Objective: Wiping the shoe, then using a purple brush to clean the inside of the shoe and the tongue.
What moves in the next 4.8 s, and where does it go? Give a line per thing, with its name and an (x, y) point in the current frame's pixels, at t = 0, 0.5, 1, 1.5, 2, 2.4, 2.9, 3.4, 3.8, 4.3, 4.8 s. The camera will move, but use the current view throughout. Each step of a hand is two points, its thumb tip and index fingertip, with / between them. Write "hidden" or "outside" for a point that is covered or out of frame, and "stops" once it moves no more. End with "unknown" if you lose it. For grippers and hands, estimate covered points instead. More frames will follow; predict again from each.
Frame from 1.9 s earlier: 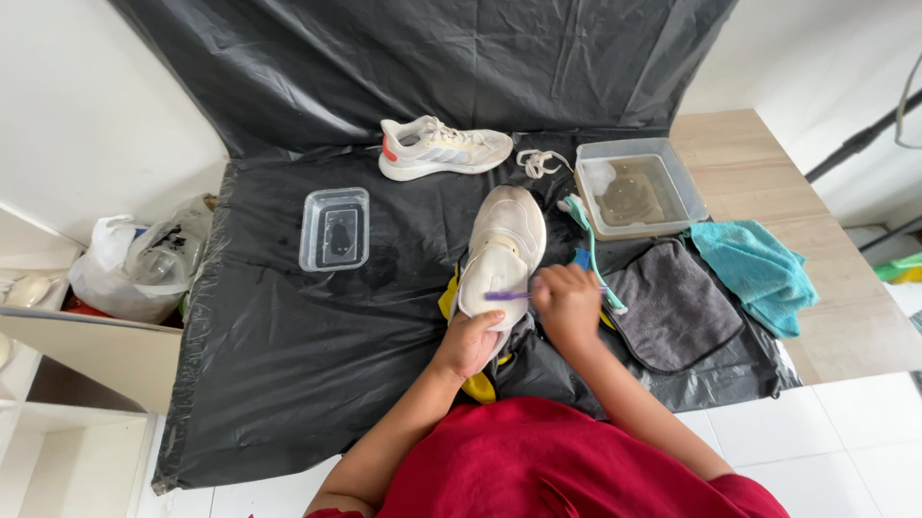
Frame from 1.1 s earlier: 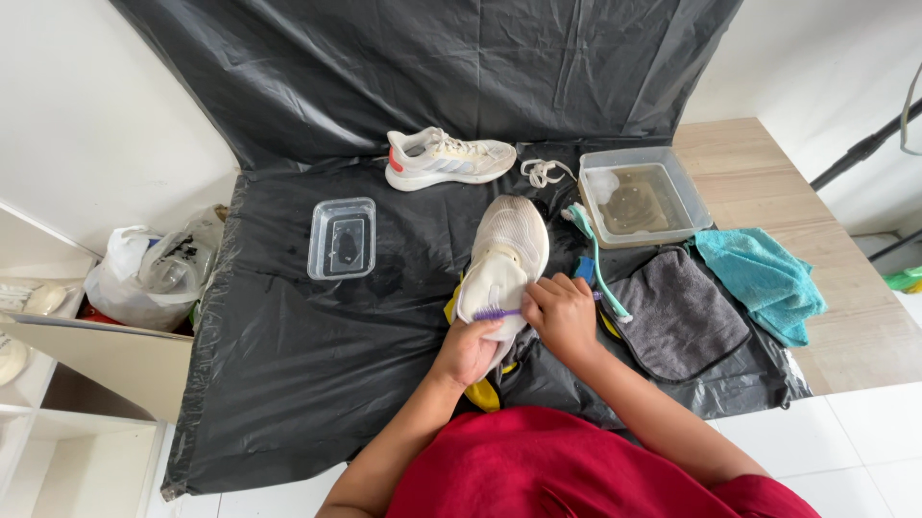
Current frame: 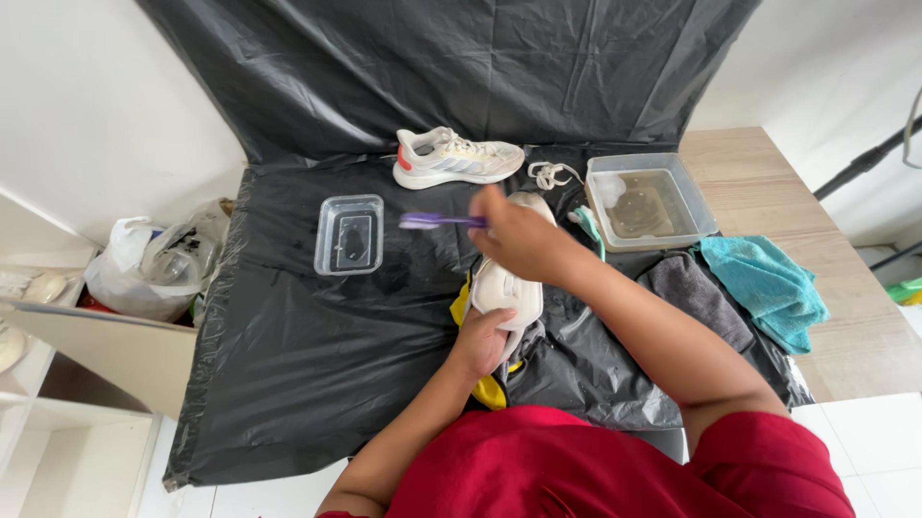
white unlaced sneaker: (510, 283) (511, 247) (513, 246) (514, 249) (515, 253) (503, 265) stops
purple toothbrush: (455, 222) (371, 238) (378, 232) (375, 214) (381, 182) (549, 237) (533, 275) (539, 299) (516, 305) (547, 282) (538, 272)
left hand: (522, 313)/(512, 278) (523, 310)/(519, 288) (527, 311)/(523, 284) (522, 310)/(521, 283) (520, 316)/(517, 289) (517, 311)/(513, 288) (504, 318)/(496, 284) (495, 316)/(489, 282) (470, 292)/(492, 271) (482, 299)/(496, 281) (486, 303)/(502, 279)
right hand: (474, 247)/(483, 226) (379, 246)/(377, 238) (395, 238)/(391, 241) (388, 223)/(380, 214) (416, 200)/(397, 189) (571, 248)/(566, 257) (552, 297)/(549, 296) (552, 320)/(550, 323) (533, 325)/(533, 329) (569, 280)/(573, 299) (557, 254)/(568, 266)

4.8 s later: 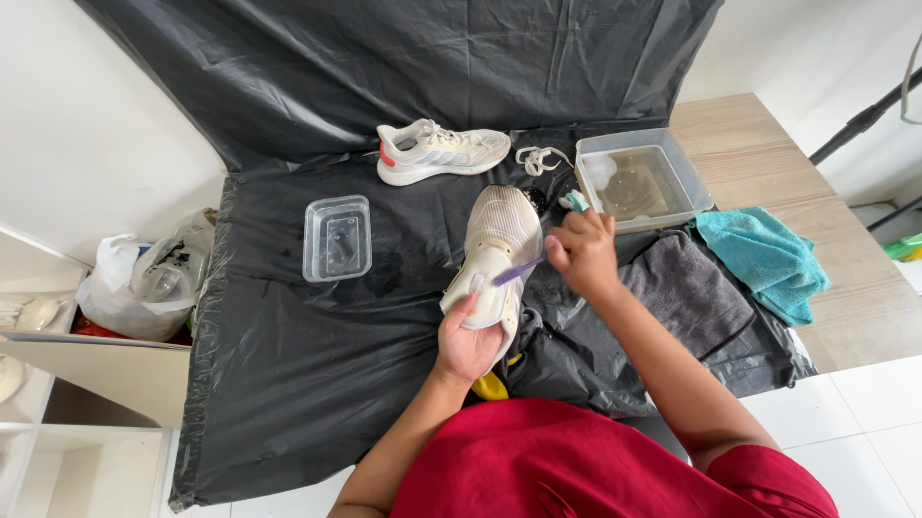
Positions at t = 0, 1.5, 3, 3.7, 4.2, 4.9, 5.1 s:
purple toothbrush: (529, 266) (519, 279) (519, 282) (504, 308) (528, 249) (527, 252) (519, 278)
left hand: (477, 302)/(493, 276) (476, 298)/(499, 276) (467, 291)/(493, 273) (471, 288)/(501, 272) (472, 290)/(500, 275) (467, 288)/(498, 274) (465, 288)/(498, 273)
right hand: (547, 246)/(560, 257) (544, 258)/(552, 266) (538, 263)/(546, 274) (516, 288)/(524, 293) (550, 232)/(557, 243) (549, 242)/(555, 254) (537, 259)/(551, 267)

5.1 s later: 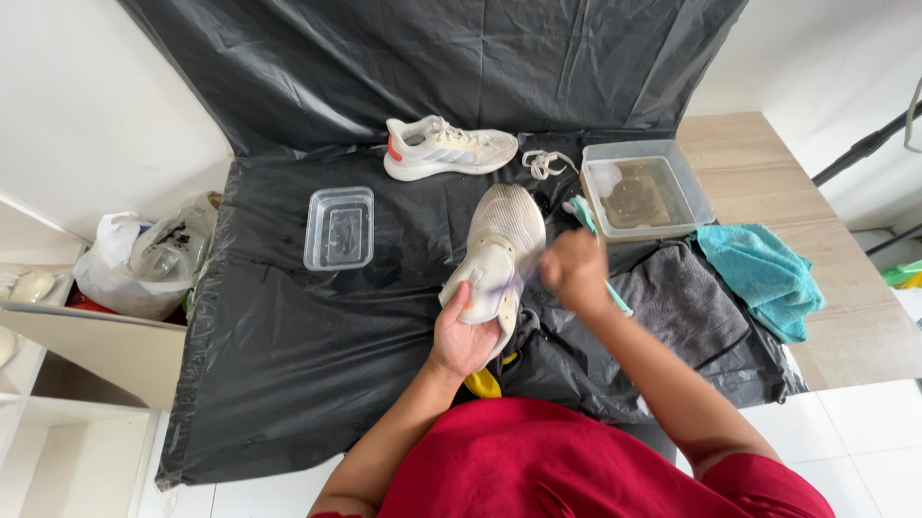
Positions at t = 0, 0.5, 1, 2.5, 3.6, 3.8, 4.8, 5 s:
purple toothbrush: (520, 279) (522, 259) (522, 267) (509, 305) (533, 280) (531, 276) (508, 307) (523, 283)
left hand: (465, 286)/(499, 274) (464, 285)/(498, 273) (468, 281)/(506, 269) (474, 277)/(493, 261) (495, 280)/(497, 260) (488, 279)/(493, 261) (474, 278)/(500, 264) (472, 276)/(497, 259)
right hand: (539, 262)/(552, 271) (545, 252)/(554, 270) (543, 247)/(553, 263) (527, 318)/(537, 323) (553, 278)/(558, 290) (546, 274)/(554, 279) (522, 307)/(532, 311) (540, 285)/(544, 292)

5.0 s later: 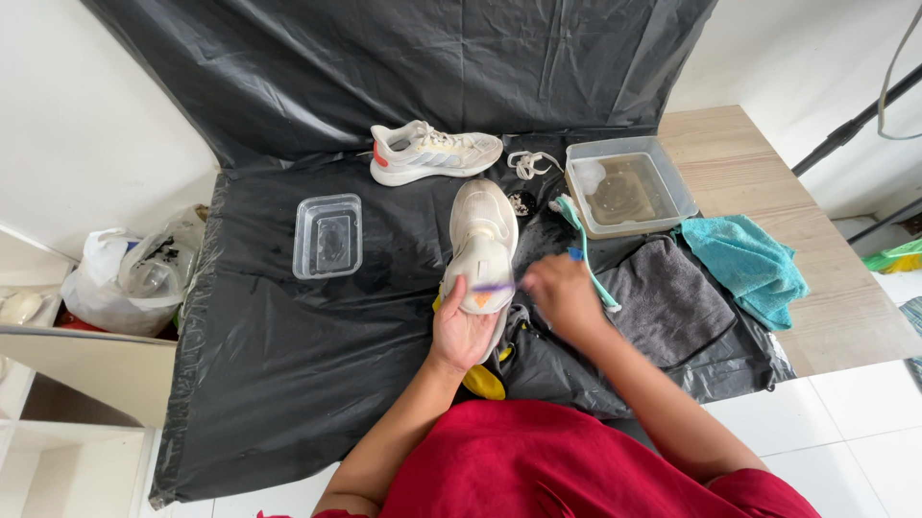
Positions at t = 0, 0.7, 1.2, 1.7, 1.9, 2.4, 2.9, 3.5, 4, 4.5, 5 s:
white unlaced sneaker: (481, 258) (482, 258) (478, 256) (480, 256) (480, 255) (480, 256) (485, 257) (486, 254) (490, 257) (490, 266) (471, 236)
purple toothbrush: (511, 285) (499, 310) (529, 292) (491, 314) (526, 287) (494, 304) (526, 292) (498, 295) (522, 288) (396, 216) (353, 236)
left hand: (460, 279)/(484, 262) (455, 278)/(481, 262) (454, 280)/(479, 263) (451, 273)/(481, 260) (454, 276)/(478, 262) (453, 273)/(486, 260) (454, 283)/(487, 264) (459, 281)/(495, 265) (459, 291)/(491, 270) (499, 292)/(497, 283) (494, 282)/(491, 263)
right hand: (527, 286)/(533, 293) (513, 315)/(516, 313) (546, 296)/(545, 297) (506, 322)/(509, 322) (544, 292)/(545, 292) (507, 312)/(511, 312) (542, 298)/(545, 299) (518, 302)/(522, 302) (543, 291)/(544, 295) (415, 225)/(415, 217) (368, 241)/(364, 235)

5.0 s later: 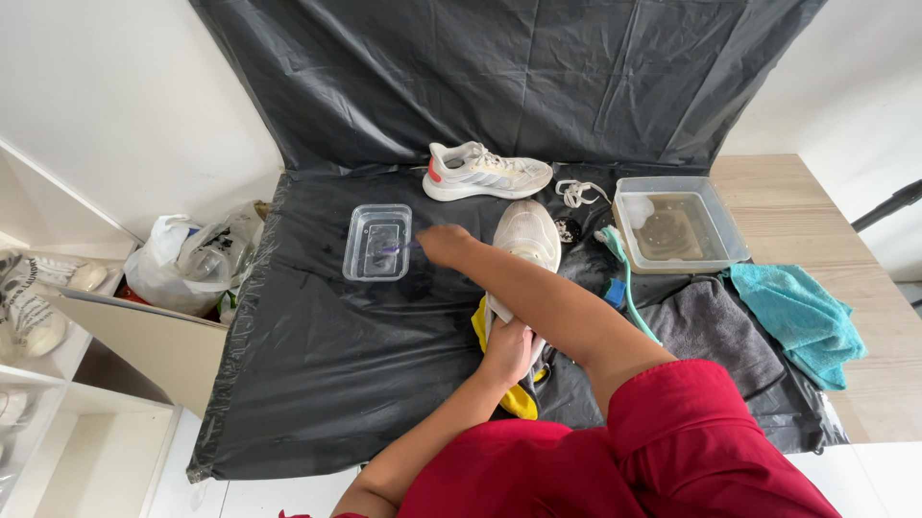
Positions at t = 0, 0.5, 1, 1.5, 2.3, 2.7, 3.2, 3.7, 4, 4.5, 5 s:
white unlaced sneaker: (523, 259) (529, 258) (524, 288) (549, 297) (552, 290) (554, 287) (547, 283) (558, 286) (557, 287) (551, 289) (553, 293)
purple toothbrush: (408, 248) (411, 234) (429, 201) (560, 332) (556, 325) (540, 334) (564, 356) (544, 337) (544, 334) (557, 320) (579, 314)
left hand: (542, 307)/(540, 288) (545, 315)/(536, 286) (549, 323)/(536, 297) (552, 344)/(556, 325) (556, 338)/(541, 314) (559, 324)/(553, 307) (548, 317)/(543, 315) (556, 319)/(547, 307) (556, 319)/(549, 305) (544, 332)/(541, 316) (548, 339)/(536, 300)
right hand: (422, 254)/(418, 248) (426, 243)/(413, 234) (448, 219)/(454, 210) (584, 331)/(593, 338) (581, 335)/(588, 340) (566, 354)/(569, 353) (590, 373)/(588, 390) (570, 356)/(566, 353) (570, 354)/(567, 347) (577, 342)/(581, 335) (607, 331)/(611, 325)

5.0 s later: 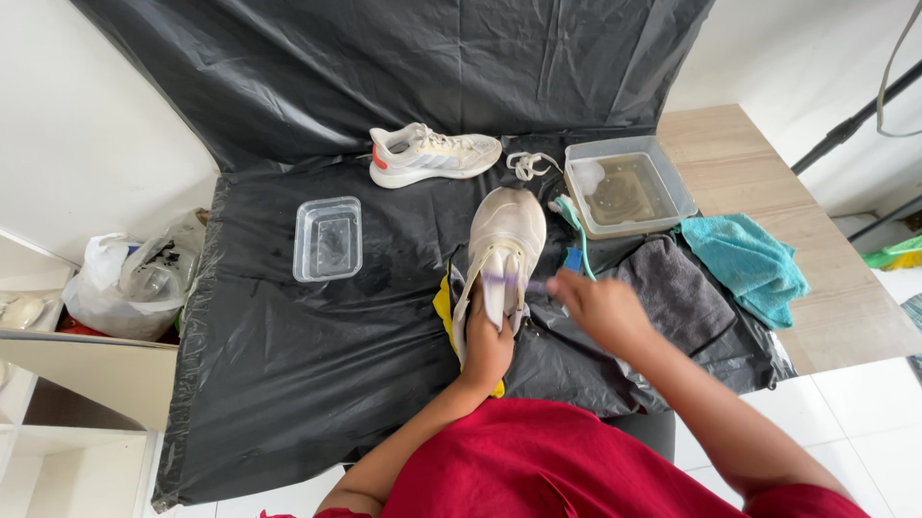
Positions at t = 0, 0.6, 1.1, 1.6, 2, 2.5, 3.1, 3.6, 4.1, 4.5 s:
white unlaced sneaker: (500, 266) (508, 269) (511, 265) (524, 272) (522, 268) (503, 251) (501, 254) (498, 250) (501, 253) (493, 250)
purple toothbrush: (527, 283) (528, 294) (526, 296) (553, 269) (548, 266) (530, 260) (509, 283) (511, 274) (515, 271) (509, 279)
left hand: (499, 313)/(484, 275) (506, 316)/(498, 277) (508, 312)/(503, 279) (517, 321)/(523, 300) (507, 291)/(518, 283) (493, 278)/(492, 265) (500, 278)/(493, 261) (496, 277)/(494, 264) (502, 283)/(496, 264) (494, 278)/(487, 258)
right hand: (555, 297)/(561, 291) (554, 300)/(564, 298) (552, 304)/(563, 306) (567, 272)/(574, 274) (561, 271)/(549, 264) (565, 277)/(569, 280) (523, 295)/(533, 299) (528, 290)/(540, 297) (525, 289)/(534, 286) (527, 298)/(536, 301)

